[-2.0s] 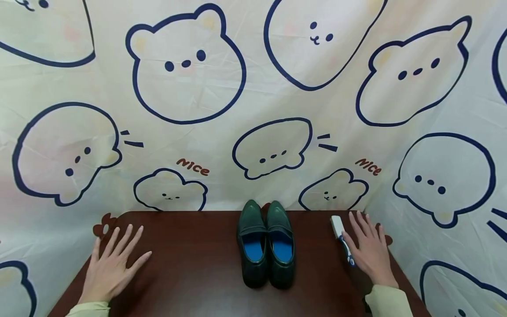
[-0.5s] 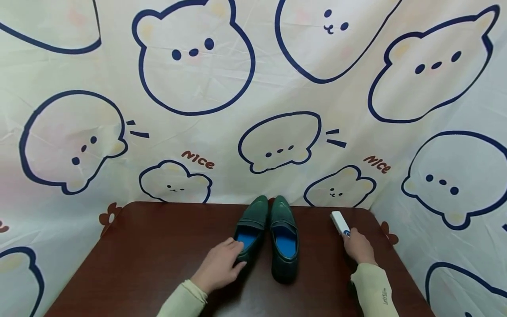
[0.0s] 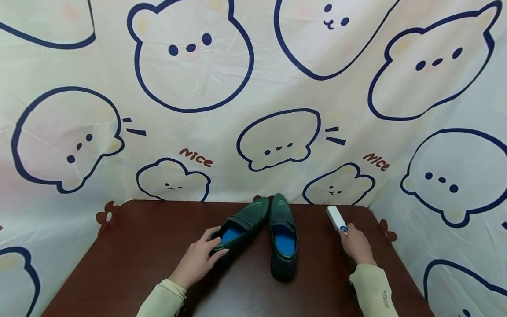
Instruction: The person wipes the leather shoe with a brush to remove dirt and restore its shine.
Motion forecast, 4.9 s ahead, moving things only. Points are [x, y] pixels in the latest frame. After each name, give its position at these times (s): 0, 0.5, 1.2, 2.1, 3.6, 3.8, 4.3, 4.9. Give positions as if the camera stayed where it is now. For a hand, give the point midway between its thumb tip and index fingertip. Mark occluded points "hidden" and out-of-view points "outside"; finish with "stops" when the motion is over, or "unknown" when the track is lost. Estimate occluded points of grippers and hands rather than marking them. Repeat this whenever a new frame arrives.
green leather loafer: [236, 231] [229, 231] [214, 225] [212, 222] [215, 226] stops
white and blue shoe brush: [343, 229] [330, 212] [270, 212] [204, 245] [201, 246] [198, 251] [221, 233] [205, 250]
left hand: [222, 249] [197, 241] [191, 240] [185, 240] stops
right hand: [338, 233] [324, 217] [262, 216] [198, 248] [198, 249] [194, 255] [215, 238] [200, 255]

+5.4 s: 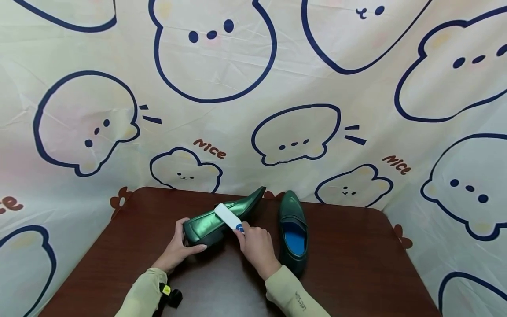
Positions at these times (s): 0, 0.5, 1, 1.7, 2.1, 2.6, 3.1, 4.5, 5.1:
white and blue shoe brush: [239, 227] [227, 233] [239, 224] [225, 230] [237, 220] [227, 230] [245, 217] [252, 224] [248, 227]
left hand: [193, 232] [193, 230] [191, 231] [191, 233] [191, 232] [193, 231] [193, 230] [210, 222] [212, 223]
right hand: [235, 231] [222, 237] [233, 230] [221, 234] [230, 226] [222, 234] [240, 222] [247, 230] [242, 232]

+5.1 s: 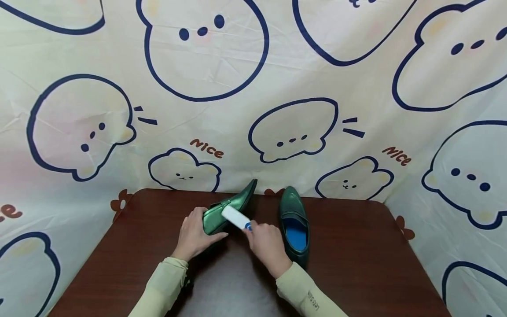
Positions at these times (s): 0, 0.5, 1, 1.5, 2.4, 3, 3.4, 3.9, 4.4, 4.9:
white and blue shoe brush: [248, 225] [238, 234] [254, 224] [253, 223] [261, 217] [241, 227] [262, 214] [241, 227] [256, 218] [259, 216]
right hand: [242, 230] [233, 238] [249, 227] [248, 228] [254, 224] [237, 231] [256, 220] [236, 232] [250, 223] [253, 222]

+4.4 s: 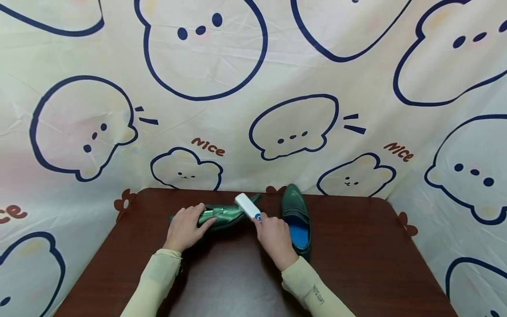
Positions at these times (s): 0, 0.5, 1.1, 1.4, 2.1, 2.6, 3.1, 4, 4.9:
green leather loafer: [215, 217] [216, 217] [203, 220] [203, 220] [203, 220] [203, 220] [203, 220] [203, 221] [209, 221]
white and blue shoe brush: [257, 216] [260, 214] [243, 227] [254, 219] [241, 226] [259, 212] [241, 224] [258, 211] [246, 220]
left hand: [205, 218] [206, 218] [191, 221] [191, 220] [191, 221] [191, 221] [191, 222] [192, 223] [203, 230]
right hand: [251, 222] [255, 220] [238, 231] [248, 223] [235, 230] [252, 217] [234, 229] [253, 217] [243, 223]

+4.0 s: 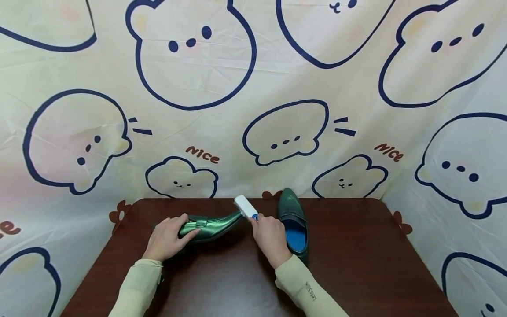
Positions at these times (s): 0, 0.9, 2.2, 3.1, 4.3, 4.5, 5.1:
white and blue shoe brush: [254, 216] [243, 225] [231, 240] [241, 230] [236, 235] [240, 234] [261, 224]
left hand: [188, 230] [199, 237] [199, 246] stops
right hand: [249, 222] [239, 229] [225, 244] [238, 234] [232, 240] [236, 238] [256, 227]

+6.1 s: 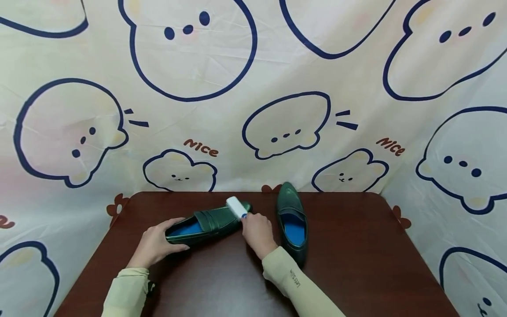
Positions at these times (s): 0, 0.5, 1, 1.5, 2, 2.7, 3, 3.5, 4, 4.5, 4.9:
white and blue shoe brush: [245, 216] [238, 216] [250, 214] [231, 222] [254, 210] [246, 212] [230, 218] [246, 212] [236, 214] [244, 213] [247, 210]
right hand: [239, 222] [233, 220] [245, 219] [228, 223] [249, 216] [241, 219] [225, 223] [240, 218] [232, 218] [237, 219] [240, 213]

